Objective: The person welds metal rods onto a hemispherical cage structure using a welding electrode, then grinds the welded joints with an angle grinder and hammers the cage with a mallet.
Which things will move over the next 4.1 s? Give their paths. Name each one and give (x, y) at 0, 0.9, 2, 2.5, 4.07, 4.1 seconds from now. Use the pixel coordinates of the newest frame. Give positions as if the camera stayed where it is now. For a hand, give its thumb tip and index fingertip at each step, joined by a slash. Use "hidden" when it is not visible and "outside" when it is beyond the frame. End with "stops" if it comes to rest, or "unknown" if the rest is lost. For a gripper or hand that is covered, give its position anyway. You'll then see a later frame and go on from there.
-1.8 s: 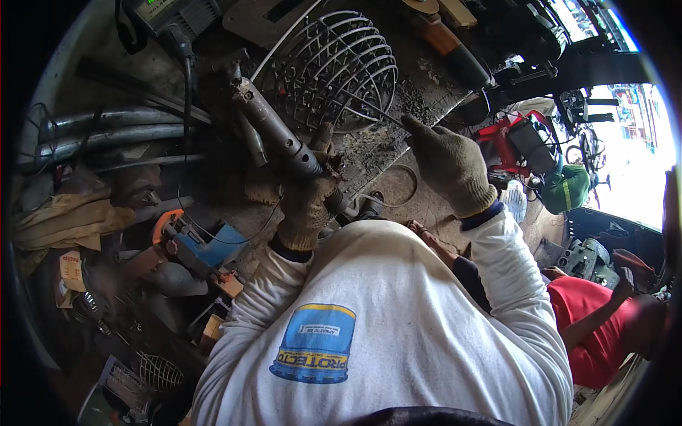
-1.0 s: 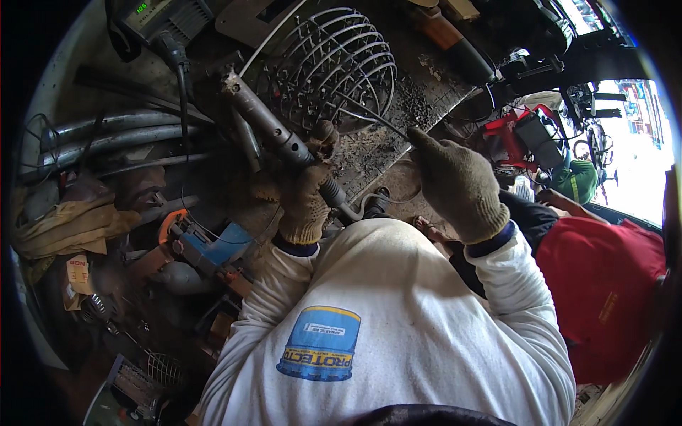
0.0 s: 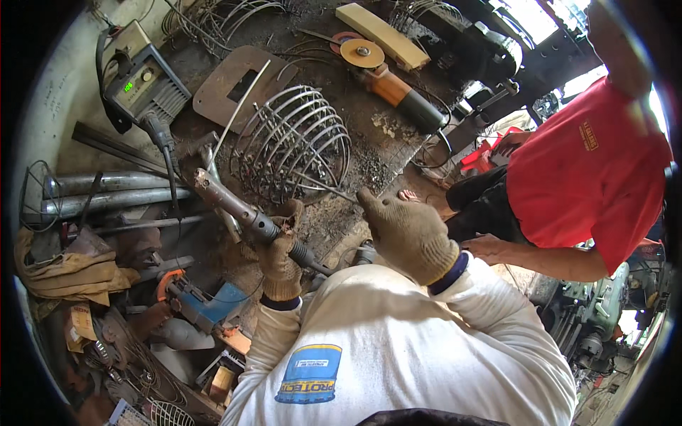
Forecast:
welding electrode holder with electrode: (243, 212) (238, 220) (222, 272) (226, 270) (230, 258) (228, 262)
thin straight metal rod: (332, 191) (327, 186) (325, 272) (315, 268) (361, 159) (360, 140)
left hand: (292, 234)/(284, 218) (286, 252)/(283, 233) (280, 272)/(264, 252) (277, 269)/(263, 253) (285, 268)/(267, 232) (285, 269)/(265, 232)
right hand: (377, 219)/(367, 193) (369, 212)/(363, 195) (288, 196)/(268, 185) (295, 190)/(291, 185) (380, 202)/(373, 188) (386, 191)/(379, 178)

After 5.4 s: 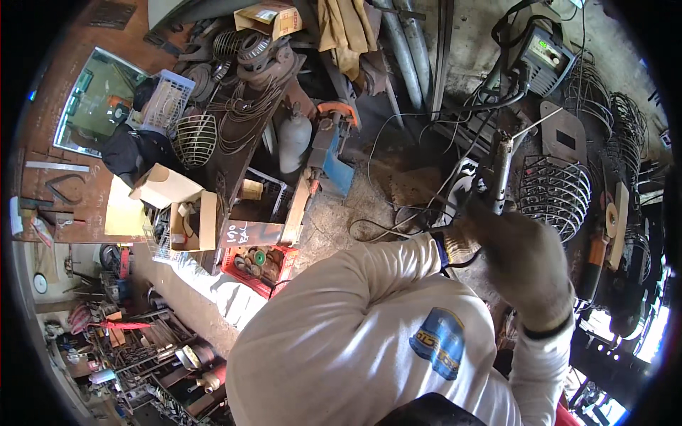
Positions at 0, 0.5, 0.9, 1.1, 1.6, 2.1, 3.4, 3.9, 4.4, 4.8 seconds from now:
welding electrode holder with electrode: (500, 181) (487, 172) (486, 177) (484, 176) (488, 179) (490, 181) (521, 195) (494, 180) (392, 161) (423, 160)
thin straight metal rod: (439, 198) (573, 208) (576, 260) (572, 261) (565, 245) (558, 242) stops
left hand: (507, 226)/(515, 209) (502, 224)/(506, 197) (492, 229)/(506, 205) (490, 235)/(506, 209) (497, 234)/(509, 217) (489, 238)/(503, 232) (501, 245)/(510, 242) (492, 238)/(497, 225) (395, 185)/(405, 193) (421, 212)/(428, 186)
right hand: (489, 237)/(476, 205) (567, 254)/(569, 228) (575, 311)/(577, 296) (572, 311)/(574, 297) (566, 292)/(568, 275) (551, 286)/(557, 271) (546, 288)/(553, 271) stops

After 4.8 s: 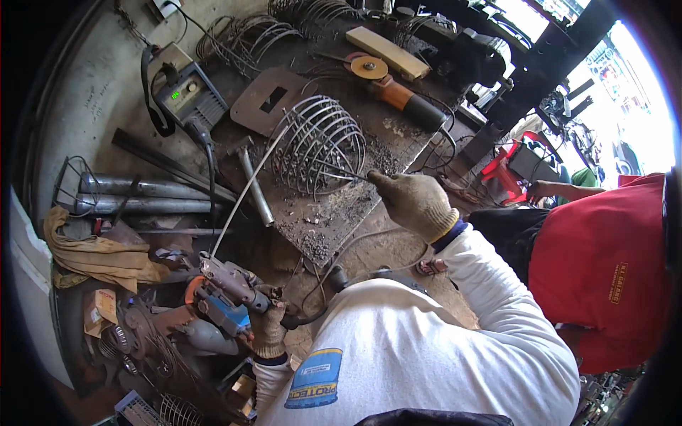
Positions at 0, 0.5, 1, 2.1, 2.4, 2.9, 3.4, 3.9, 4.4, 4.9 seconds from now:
welding electrode holder with electrode: (237, 285) (238, 305) (227, 293) (225, 272) (223, 278) (227, 273) stops
left hand: (279, 303)/(261, 286) (281, 318)/(266, 305) (263, 310)/(255, 299) (254, 294)/(249, 287) (252, 296)/(248, 291) (255, 294)/(250, 289) stops

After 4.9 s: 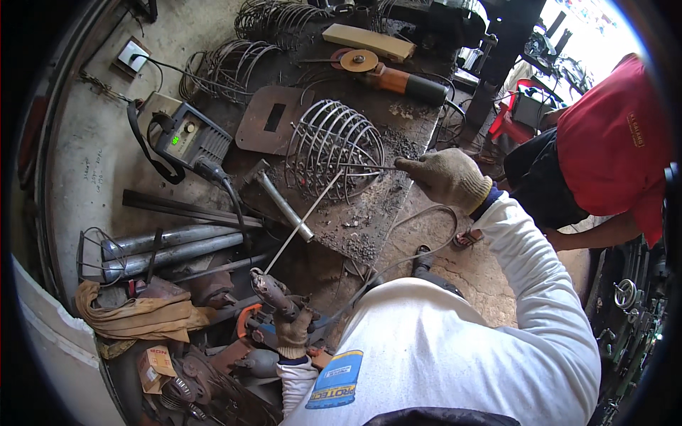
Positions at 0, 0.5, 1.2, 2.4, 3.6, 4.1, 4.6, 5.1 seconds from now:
welding electrode holder with electrode: (276, 297) (271, 286) (266, 266) (288, 267) (277, 306) (279, 305) (265, 299) (256, 289)
thin straight metal rod: (369, 166) (368, 166) (367, 166) (370, 156) (368, 165) (368, 165) (363, 162) (359, 155)
left hand: (311, 306)/(304, 305) (306, 300)/(300, 294) (306, 282)/(296, 272) (330, 289)/(323, 279) (317, 317)/(308, 308) (318, 312)/(308, 305) (301, 309)/(291, 299) (303, 301)/(292, 290)
right hand: (419, 175)/(400, 162) (416, 176)/(400, 162) (414, 175)/(397, 162) (413, 178)/(397, 169) (418, 174)/(398, 163) (415, 170)/(395, 162) (411, 178)/(389, 165) (396, 182)/(391, 180)

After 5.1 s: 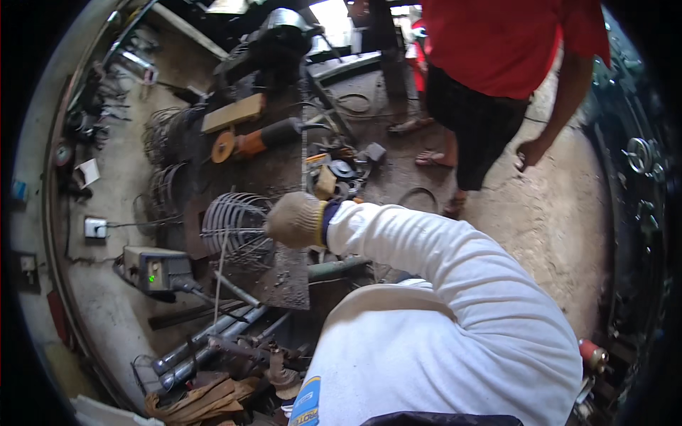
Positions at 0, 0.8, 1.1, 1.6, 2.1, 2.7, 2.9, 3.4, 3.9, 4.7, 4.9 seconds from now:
welding electrode holder with electrode: (245, 351) (261, 360) (264, 357) (276, 359) (277, 354) (275, 352) (275, 351) (275, 348) (272, 348) stops
thin straight metal rod: (247, 230) (252, 228) (252, 231) (260, 231) (263, 229) (262, 229) (262, 229) (263, 229) (261, 229) (270, 224) (272, 222)
left hand: (283, 348)/(275, 342) (290, 356)/(289, 351) (294, 355)/(292, 349) (302, 358)/(295, 352) (305, 353)/(302, 349) (300, 351)/(301, 348) (301, 351)/(301, 348) (303, 351)/(298, 347) (299, 350)/(298, 345) stops
right hand: (289, 231)/(287, 230) (294, 227)/(283, 221) (293, 226)/(281, 222) (297, 217)/(274, 216) (301, 217)/(279, 214) (298, 213)/(276, 215) (297, 214)/(275, 216) (299, 213)/(276, 216) (297, 215)/(276, 216) (308, 209)/(296, 206) (301, 210)/(289, 208)

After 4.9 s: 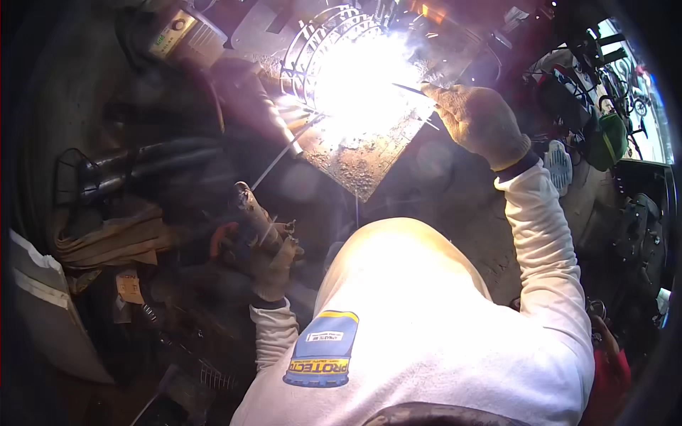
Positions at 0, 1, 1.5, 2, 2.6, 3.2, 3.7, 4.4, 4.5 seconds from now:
left hand: (292, 239)/(290, 230) (294, 242)/(289, 234) (292, 233)/(289, 227) (294, 241)/(282, 223) (293, 240)/(285, 233) (292, 232)/(287, 228) (290, 237)/(284, 227) (291, 238)/(273, 222) (292, 238)/(278, 225)

